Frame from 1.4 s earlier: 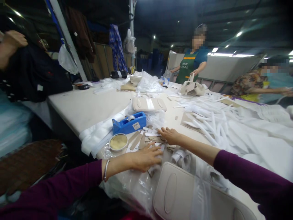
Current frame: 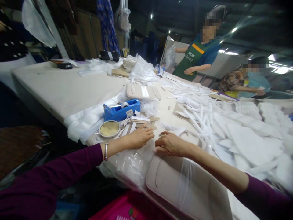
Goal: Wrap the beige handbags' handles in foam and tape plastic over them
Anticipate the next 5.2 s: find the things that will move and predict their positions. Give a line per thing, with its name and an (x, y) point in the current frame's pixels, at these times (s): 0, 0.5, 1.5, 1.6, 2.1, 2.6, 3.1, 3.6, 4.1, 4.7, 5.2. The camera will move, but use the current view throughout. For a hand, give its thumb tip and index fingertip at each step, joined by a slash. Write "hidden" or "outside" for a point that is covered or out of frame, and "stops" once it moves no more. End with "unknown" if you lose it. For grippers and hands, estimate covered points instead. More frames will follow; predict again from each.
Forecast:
beige handbag with foam-wrapped handles: (185, 182) (203, 187) (215, 196) stops
pile of cardboard strips: (140, 125) (139, 125) (137, 128) (135, 129) (135, 125) (140, 124) (140, 124) (135, 130) stops
clear plastic sheet: (127, 166) (127, 166) (127, 166) (127, 166) (127, 166) (127, 166) (127, 166) (119, 172) (121, 181) (127, 191) (131, 191)
left hand: (147, 140)/(153, 140) (146, 139)/(154, 138) (142, 139)/(145, 136) (141, 147)/(143, 139) (132, 136)/(138, 137) (133, 135)/(143, 136) (134, 135)/(143, 136) (129, 160)/(136, 154) (139, 175)/(147, 164) (142, 179)/(146, 163) (138, 184)/(149, 171)
right hand: (153, 150)/(159, 151) (174, 153)/(181, 158) unknown

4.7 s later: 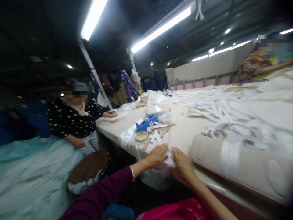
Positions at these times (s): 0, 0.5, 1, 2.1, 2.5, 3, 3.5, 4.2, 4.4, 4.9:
clear plastic sheet: (160, 168) (163, 167) (159, 164) (152, 161) (153, 161) (149, 157) (143, 153) (152, 158) stops
left hand: (167, 156)/(168, 147) (164, 157)/(170, 150) (160, 153)/(163, 144) (143, 173)/(144, 173) (156, 151)/(158, 146) (134, 156)/(138, 153) unknown
right hand: (176, 162)/(171, 148) (178, 158)/(173, 144) (175, 155)/(168, 140) (153, 178)/(151, 181) (166, 146)/(165, 146) (159, 141)/(157, 141) (144, 147)/(141, 141) (173, 123)/(174, 122) (172, 136)/(169, 135) (194, 143)/(183, 139)

